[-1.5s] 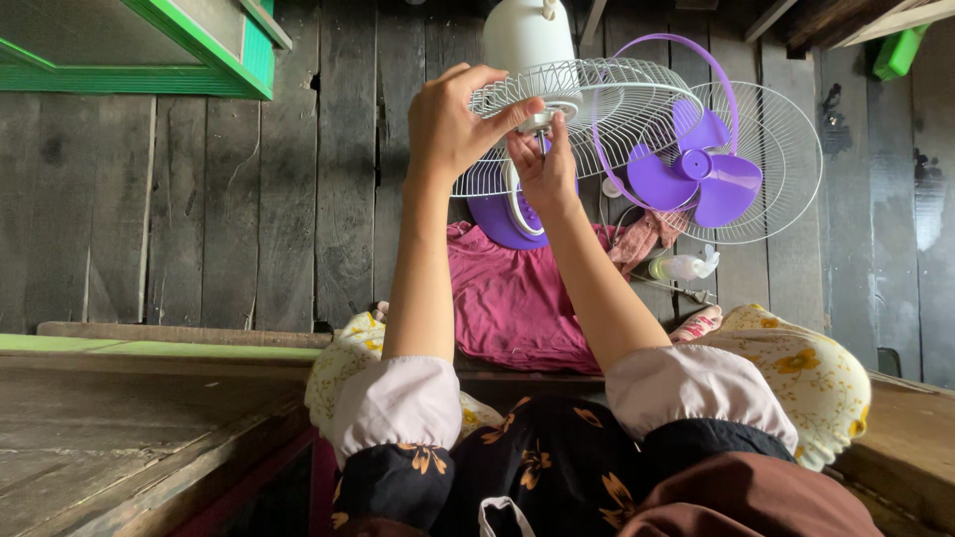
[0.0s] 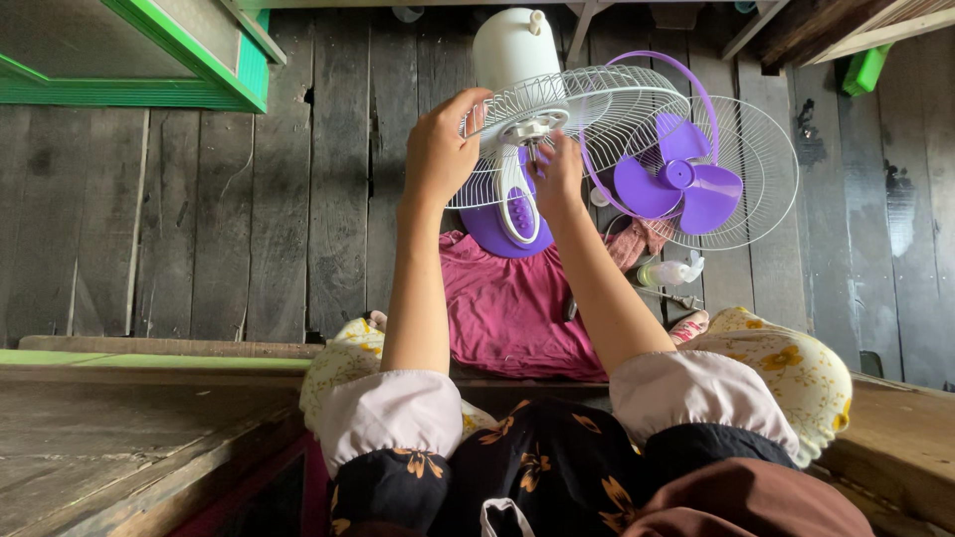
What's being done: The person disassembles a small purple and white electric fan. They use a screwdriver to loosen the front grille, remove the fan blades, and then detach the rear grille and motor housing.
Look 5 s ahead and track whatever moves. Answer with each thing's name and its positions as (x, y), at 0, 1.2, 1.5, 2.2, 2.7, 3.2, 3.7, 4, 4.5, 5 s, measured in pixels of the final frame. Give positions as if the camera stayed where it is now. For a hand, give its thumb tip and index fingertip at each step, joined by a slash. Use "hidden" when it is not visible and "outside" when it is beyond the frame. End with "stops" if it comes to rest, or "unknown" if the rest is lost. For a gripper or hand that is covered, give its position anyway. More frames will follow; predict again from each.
white wire rear fan grille: (546, 125) (547, 125) (547, 125) (547, 125) (547, 125) (548, 126) (548, 125) (547, 125) (550, 147) (555, 179)
white plastic lock nut: (530, 131) (530, 132) (531, 132) (530, 134) (531, 135) (531, 136) (529, 139) (535, 149) (537, 168) (547, 205)
left hand: (485, 107)/(487, 93) (484, 105)/(486, 91) (486, 105)/(488, 92) (486, 107)/(488, 93) (486, 106)/(488, 92) (487, 107)/(490, 93) (487, 106)/(490, 92) (486, 107)/(488, 93) (481, 134)/(492, 108) (472, 180)/(489, 151)
right hand: (560, 133)/(555, 135) (587, 135)/(572, 137) (561, 125)/(534, 135) (562, 133)/(534, 138) (536, 132)/(549, 130) (557, 136)/(533, 144) (537, 134)/(545, 134) (534, 148)/(553, 142) (543, 163)/(551, 158) (568, 190)/(567, 190)

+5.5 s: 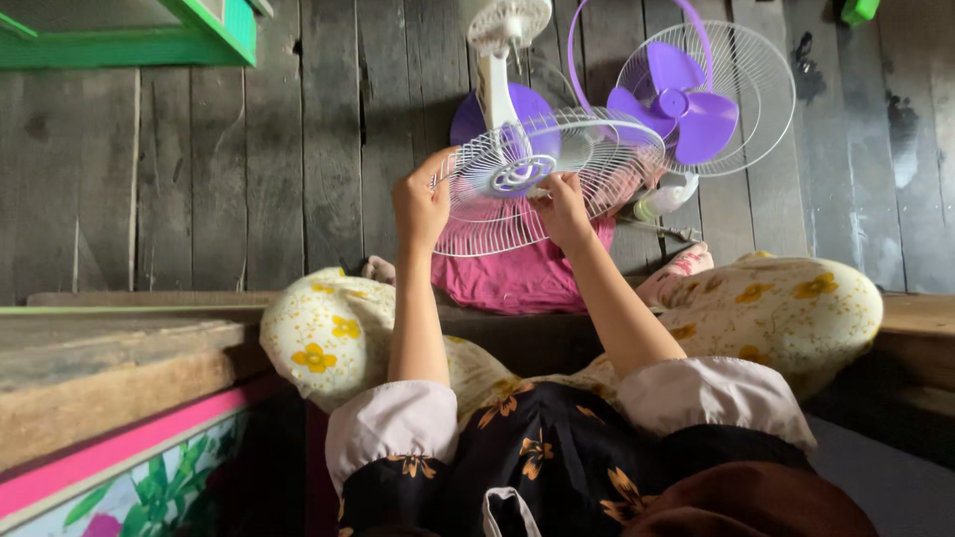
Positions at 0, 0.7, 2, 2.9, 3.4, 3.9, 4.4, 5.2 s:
white wire rear fan grille: (530, 175) (481, 190) (335, 178) (341, 166) stops
white plastic lock nut: (539, 192) (530, 196) (435, 168) (428, 150) stops
small light pink rag: (627, 185) (627, 185) (627, 185) (627, 185) (627, 185) (627, 185) (602, 159) (552, 115)
left hand: (446, 171)/(452, 151) (398, 223)/(403, 219) (338, 247)/(341, 248) (418, 210)/(419, 208) (509, 204)/(511, 201) (527, 196)/(529, 194) (536, 175)/(540, 179) (547, 121)/(559, 112)
right hand: (543, 180)/(541, 180) (525, 192)/(528, 186) (441, 167)/(441, 173) (478, 197)/(472, 192) (573, 192)/(579, 180) (579, 190)/(578, 184) (586, 164)/(578, 154) (569, 101)/(557, 84)

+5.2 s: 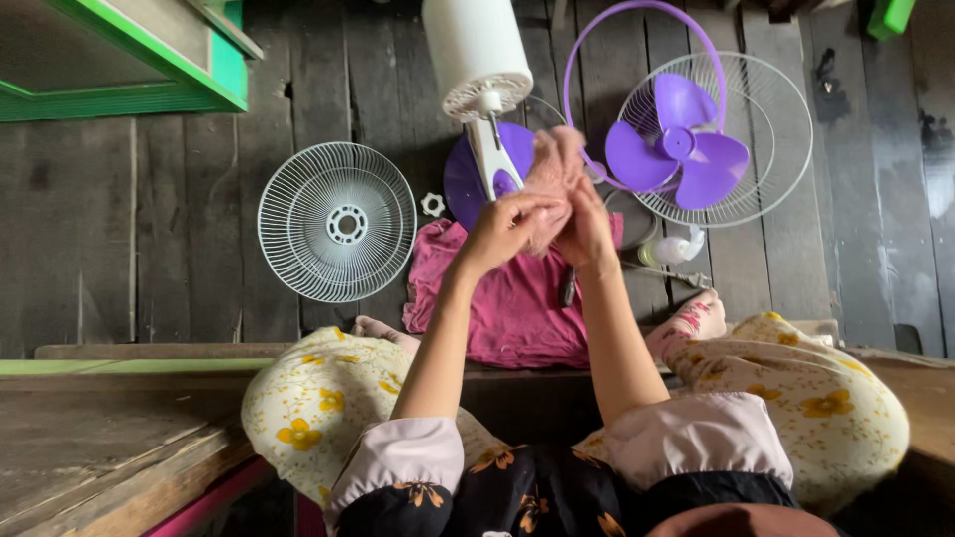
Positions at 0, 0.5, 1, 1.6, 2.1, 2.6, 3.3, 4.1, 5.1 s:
small light pink rag: (554, 182) (522, 3) (531, 66) outside (522, 15) (529, 99) (490, 26) (519, 75) (524, 103)
left hand: (546, 213)/(560, 203) (445, 16)/outside (491, 22)/outside (490, 19)/outside (493, 17)/outside (489, 9)/outside outside (486, 35)/(486, 2) (483, 29)/outside
right hand: (571, 182)/(557, 162) (492, 45)/(498, 31) (530, 16)/(529, 13) outside (519, 14)/outside (539, 61)/(526, 46) (479, 57)/(477, 31) (496, 94)/(501, 78) (509, 89)/(530, 71)

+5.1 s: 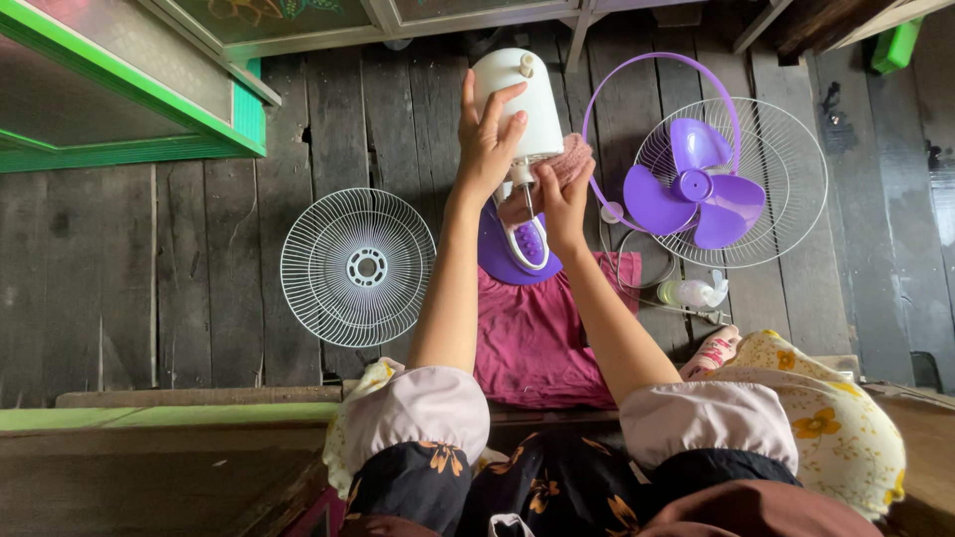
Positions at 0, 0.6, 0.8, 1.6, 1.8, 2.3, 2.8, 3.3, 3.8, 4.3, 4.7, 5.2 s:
small light pink rag: (555, 170) (558, 178) (534, 187) (543, 179) (542, 163) (515, 225) (493, 200) (509, 196) (507, 189) (503, 190) (531, 223) (478, 91)
left hand: (522, 114)/(521, 88) (519, 111)/(517, 85) (519, 112)/(517, 86) (521, 109)/(518, 82) (521, 107)/(520, 83) (481, 123)/(467, 94) (494, 210)/(489, 204) (520, 199)/(511, 193) (536, 196)/(513, 187) (525, 201)/(504, 194) (519, 192)/(505, 174) (488, 110)/(480, 98)
right hand: (545, 164)/(564, 146) (548, 181)/(563, 165) (538, 182)/(552, 171) (542, 193)/(552, 174) (541, 190)/(542, 175) (520, 218)/(522, 203) (577, 138)/(581, 114) (513, 132)/(528, 86) (515, 131)/(535, 82) stops

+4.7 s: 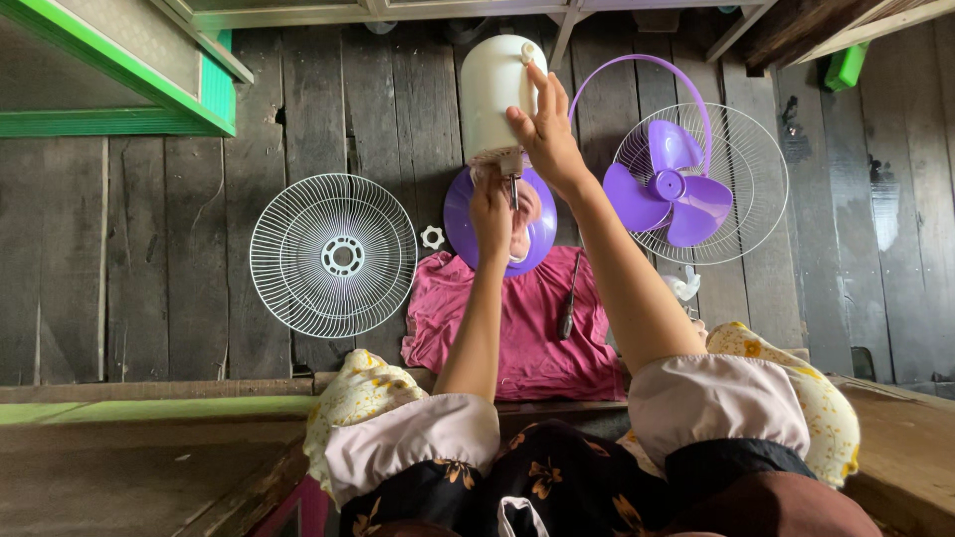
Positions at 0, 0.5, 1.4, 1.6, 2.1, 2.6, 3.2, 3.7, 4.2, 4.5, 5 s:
small light pink rag: (516, 209) (472, 73) (479, 22) (471, 58) (450, 153) (598, 101) (553, 163) (545, 108) (523, 51) (535, 68) (557, 141)
left hand: (506, 177)/(493, 159) (480, 92)/(473, 80) (475, 3)/(478, 31) (456, 54)/(476, 62) (447, 141)/(446, 128) (485, 93)/(483, 65) (507, 81)/(500, 41) stops
right hand: (508, 114)/(530, 65) (510, 112)/(525, 63) (512, 100)/(531, 59) (514, 101)/(534, 57) (507, 107)/(526, 62) (609, 95)/(613, 66) (556, 143)/(556, 140) (550, 115)/(556, 94) (527, 54)/(523, 25) (537, 50)/(520, 40) (566, 130)/(553, 119)

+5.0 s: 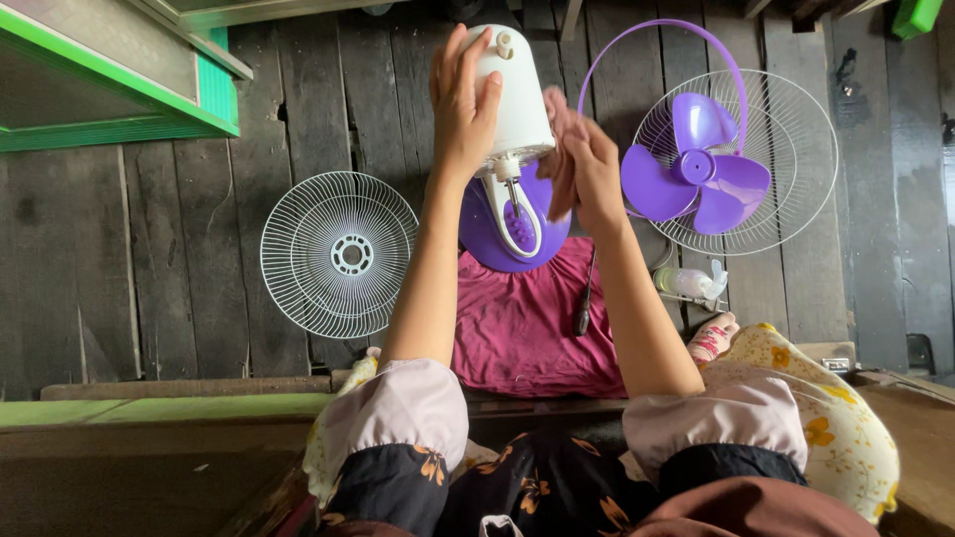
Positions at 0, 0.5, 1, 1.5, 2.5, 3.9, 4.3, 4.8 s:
small light pink rag: (560, 146) (538, 177) (549, 178) (559, 161) (550, 199) (558, 95) (551, 195) (545, 167)
left hand: (497, 78)/(487, 36) (497, 77)/(487, 37) (500, 77)/(489, 37) (501, 79)/(491, 37) (510, 79)/(498, 38) (514, 84)/(503, 44) (516, 84)/(506, 42) (508, 162)/(503, 138)
right hand: (569, 134)/(555, 122) (546, 116)/(532, 112) (562, 164)/(559, 137) (571, 161)/(572, 133) (567, 158)/(556, 133) (553, 45)/(529, 33) (573, 146)/(551, 155) (591, 128)/(540, 135)

